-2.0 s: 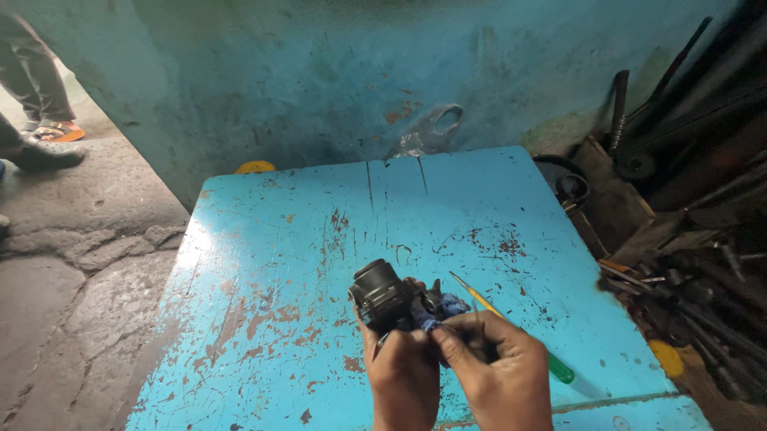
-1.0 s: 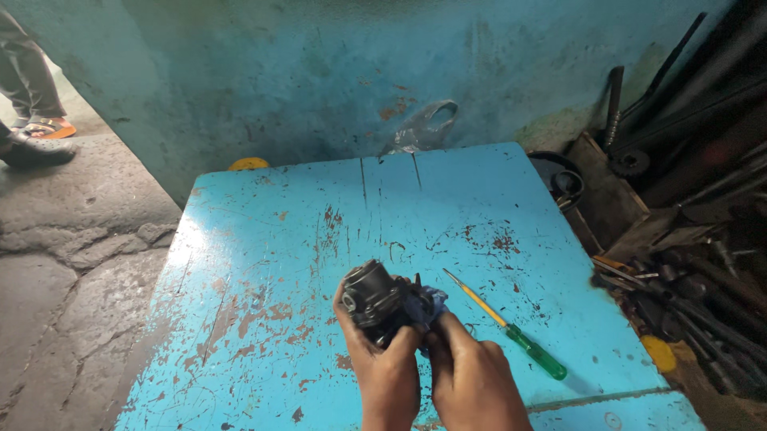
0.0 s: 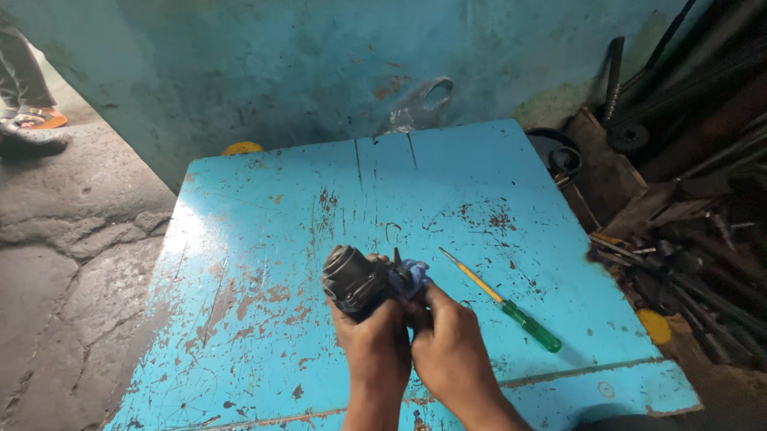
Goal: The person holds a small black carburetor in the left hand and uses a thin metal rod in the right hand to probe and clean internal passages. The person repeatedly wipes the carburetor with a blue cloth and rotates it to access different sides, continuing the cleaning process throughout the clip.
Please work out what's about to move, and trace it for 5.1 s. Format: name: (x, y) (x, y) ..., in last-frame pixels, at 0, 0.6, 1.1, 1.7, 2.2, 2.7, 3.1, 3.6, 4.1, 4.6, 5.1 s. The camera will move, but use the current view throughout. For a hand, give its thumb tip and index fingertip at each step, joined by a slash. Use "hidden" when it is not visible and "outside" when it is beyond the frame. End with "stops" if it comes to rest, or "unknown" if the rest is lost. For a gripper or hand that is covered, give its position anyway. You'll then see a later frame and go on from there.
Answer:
small black carburetor: (362, 283) (354, 287) (353, 281) (353, 285) (357, 270) (333, 270) (350, 266) (393, 266) (379, 262) (400, 266) (414, 273)
blue cloth: (409, 279) (411, 288) (415, 280) (412, 281) (412, 291) (395, 294) (409, 298) (428, 325) (437, 300) (441, 334) (467, 364)
thin metal rod: hidden hidden hidden hidden hidden hidden hidden hidden (493, 269) (522, 252) (576, 253)
left hand: (397, 299)/(366, 263) (391, 298)/(363, 266) (390, 295)/(367, 259) (389, 293)/(366, 263) (392, 292)/(366, 257) (368, 289)/(345, 254) (380, 286)/(355, 255) (402, 281)/(380, 249) (381, 277)/(379, 250) (395, 281)/(409, 254) (464, 327)/(415, 244)
right hand: (420, 314)/(413, 299) (424, 330)/(419, 321) (417, 310)/(416, 323) (412, 312)/(418, 324) (425, 310)/(435, 314) (443, 323)/(435, 316) (486, 301)/(493, 305) (431, 299)/(432, 275) (478, 280)/(490, 277) (493, 267)/(484, 268) (562, 261)/(558, 245)

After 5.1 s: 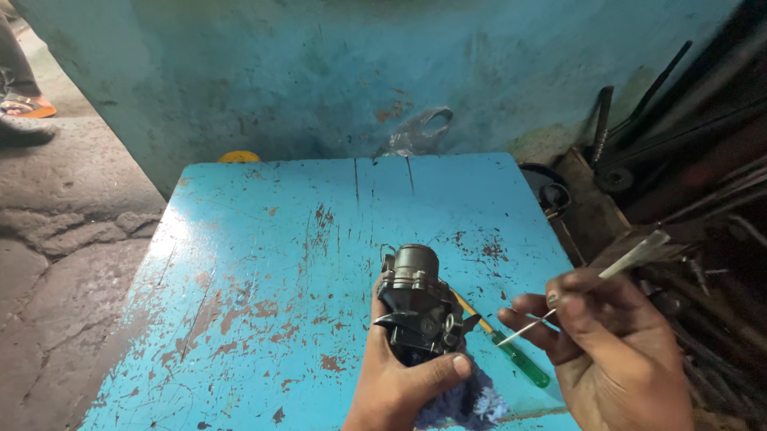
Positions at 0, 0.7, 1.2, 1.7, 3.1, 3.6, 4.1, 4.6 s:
small black carburetor: (417, 303) (394, 306) (387, 303) (396, 303) (376, 303) (382, 305) stops
blue cloth: (467, 401) (467, 374) (458, 374) (466, 383) (427, 379) (429, 383) stops
thin metal rod: (578, 295) (548, 377) (526, 381) (546, 377) (557, 381) (569, 379) (523, 365) (513, 328)
left hand: (467, 363)/(418, 273) (454, 332)/(385, 276) (444, 328)/(374, 278) (448, 331)/(399, 289) (361, 312)/(373, 286) (370, 313)/(378, 289) (379, 316)/(381, 290) (377, 317)/(374, 289)
right hand: (564, 301)/(560, 285) (514, 357)/(537, 350) (489, 356)/(498, 357) (495, 345)/(504, 354) (490, 358)/(498, 359) (508, 347)/(512, 347) (479, 341)/(478, 343) (483, 324)/(483, 319)

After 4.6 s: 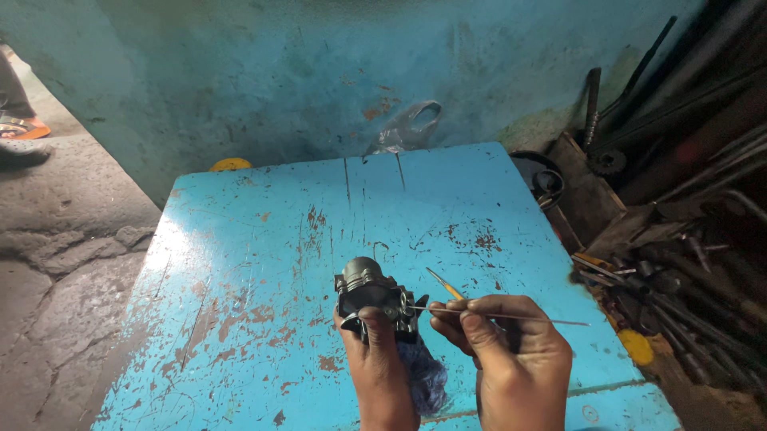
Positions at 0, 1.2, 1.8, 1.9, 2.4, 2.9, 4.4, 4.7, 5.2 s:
small black carburetor: (374, 300) (330, 308) (357, 301) (361, 302) (361, 300) (359, 299) (376, 302) (375, 304) (388, 310)
blue cloth: (424, 377) (376, 360) (409, 377) (412, 378) (410, 375) (412, 375) (428, 377) stops
thin metal rod: (497, 315) (422, 421) (520, 347) (500, 347) (482, 324) (451, 329) (506, 348) stops
left hand: (364, 312)/(363, 285) (314, 303)/(344, 300) (345, 303)/(355, 289) (349, 303)/(355, 288) (342, 301)/(358, 284) (332, 305)/(351, 280) (390, 307)/(361, 284) (390, 306)/(362, 285) (360, 304)/(389, 293)
right hand: (469, 313)/(469, 308) (375, 397)/(385, 392) (474, 339)/(473, 333) (463, 339)/(463, 330) (453, 323)/(449, 312) (445, 332)/(441, 321) (440, 330)/(438, 324) (438, 328)/(436, 316) (439, 324)/(437, 313)

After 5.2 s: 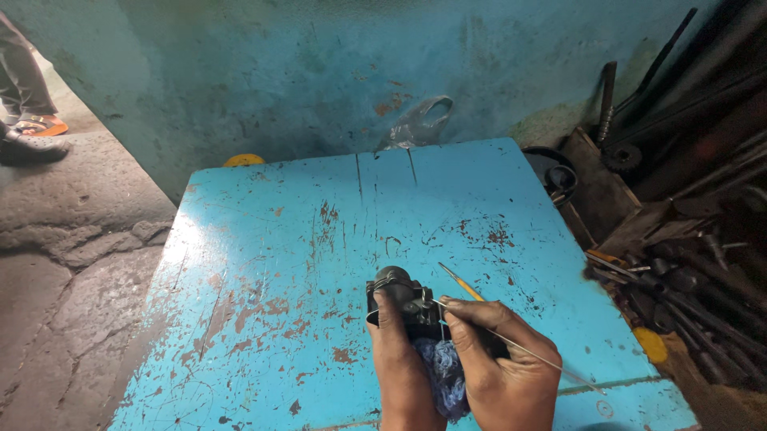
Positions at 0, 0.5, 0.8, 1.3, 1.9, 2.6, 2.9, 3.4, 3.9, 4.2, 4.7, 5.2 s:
small black carburetor: (403, 304) (397, 300) (394, 298) (395, 298) (399, 294) (366, 300) (349, 304) (334, 303) (372, 296) (364, 293) (365, 293) (387, 292)
blue cloth: (443, 374) (446, 373) (446, 372) (450, 373) (449, 374) (417, 352) (385, 341) (383, 347) (426, 355) (415, 352) (426, 346) (435, 324)
thin metal rod: (518, 346) (527, 347) (528, 346) (536, 340) (529, 333) (511, 330) (448, 392) (473, 384) (471, 339) (526, 306) hidden hidden
left hand: (375, 298)/(403, 288) (377, 299)/(391, 288) (385, 302)/(378, 285) (387, 302)/(381, 283) (383, 300)/(391, 283) (336, 297)/(363, 289) (324, 292)/(347, 302) (318, 294)/(331, 293) (370, 292)/(351, 282) (338, 289)/(360, 282) (349, 291)/(358, 282) (404, 297)/(358, 276)
right hand: (454, 318)/(452, 307) (458, 319)/(454, 312) (460, 320)/(457, 312) (464, 319)/(461, 312) (461, 318)/(458, 310) (445, 330)/(441, 318) (404, 377)/(397, 357) (431, 371)/(413, 369) (430, 348)/(423, 340) (497, 314)/(476, 307) (449, 339)/(437, 323) (446, 324)/(443, 308)

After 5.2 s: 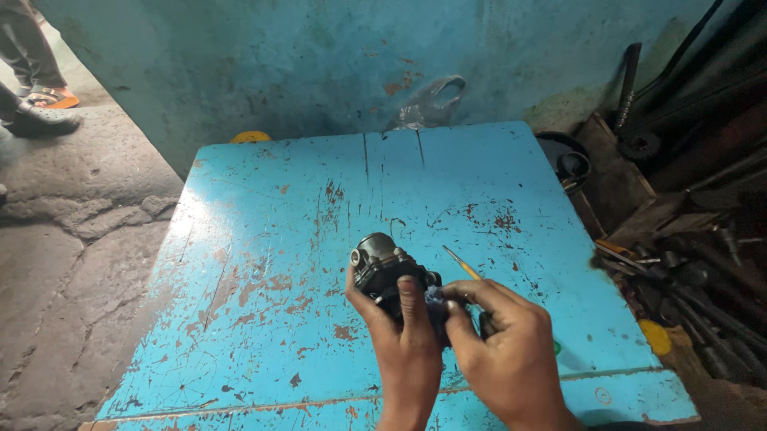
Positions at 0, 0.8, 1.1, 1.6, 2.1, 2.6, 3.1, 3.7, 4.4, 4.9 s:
small black carburetor: (389, 275) (388, 279) (387, 278) (405, 294) (415, 281) (408, 275) (401, 275) (403, 274) (420, 277) (403, 273)
blue cloth: (437, 309) (438, 318) (443, 327) (453, 328) (460, 327) (461, 324) (445, 327) (446, 319) (466, 322) (451, 330)
thin metal rod: hidden hidden hidden (497, 290) (497, 297) (500, 287) (505, 285) (511, 280) (526, 278) (503, 280)
left hand: (407, 281)/(361, 259) (409, 288)/(349, 261) (411, 291)/(348, 256) (436, 343)/(360, 264) (443, 316)/(373, 259) (421, 308)/(364, 251) (377, 294)/(371, 246) (392, 285)/(376, 249) (427, 307)/(378, 241) (407, 297)/(367, 242)
right hand: (449, 310)/(446, 294) (440, 310)/(440, 296) (443, 304)/(437, 298) (459, 307)/(447, 306) (469, 299)/(455, 303) (476, 280)/(455, 298) (460, 294)/(448, 290) (460, 291)/(455, 278) (487, 295)/(476, 286) (459, 299)/(446, 298)

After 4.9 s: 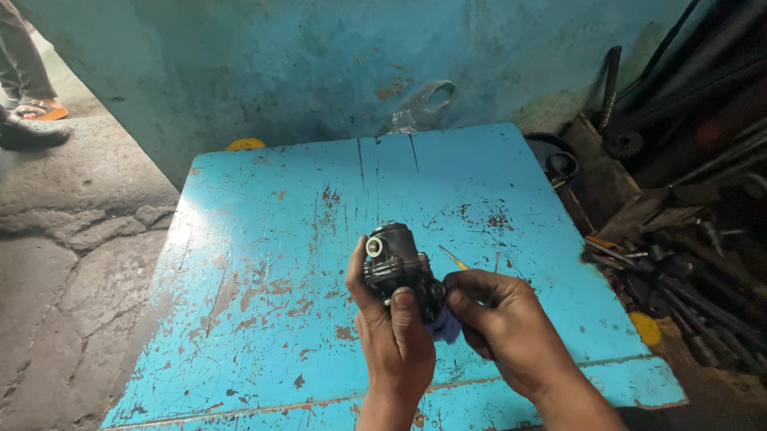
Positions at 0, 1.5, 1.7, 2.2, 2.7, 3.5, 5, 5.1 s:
small black carburetor: (399, 268) (412, 278) (411, 281) (393, 277) (413, 279) (384, 262) (385, 274) (387, 275)
blue cloth: (447, 323) (450, 341) (449, 343) (426, 334) (442, 338) (435, 369) (393, 333) (388, 332)
thin metal rod: (496, 273) (534, 286) (535, 277) hidden hidden hidden hidden hidden
left hand: (404, 291)/(362, 240) (385, 288)/(389, 247) (382, 289)/(384, 249) (358, 283)/(374, 256) (382, 276)/(404, 260) (386, 286)/(337, 234) (346, 283)/(400, 257) (346, 282)/(400, 257)
right hand: (454, 293)/(442, 293) (464, 305)/(458, 300) (467, 309)/(459, 305) (438, 322)/(435, 296) (457, 299)/(456, 291) (451, 364)/(447, 357) (409, 361)/(409, 362) (391, 380)/(397, 370)

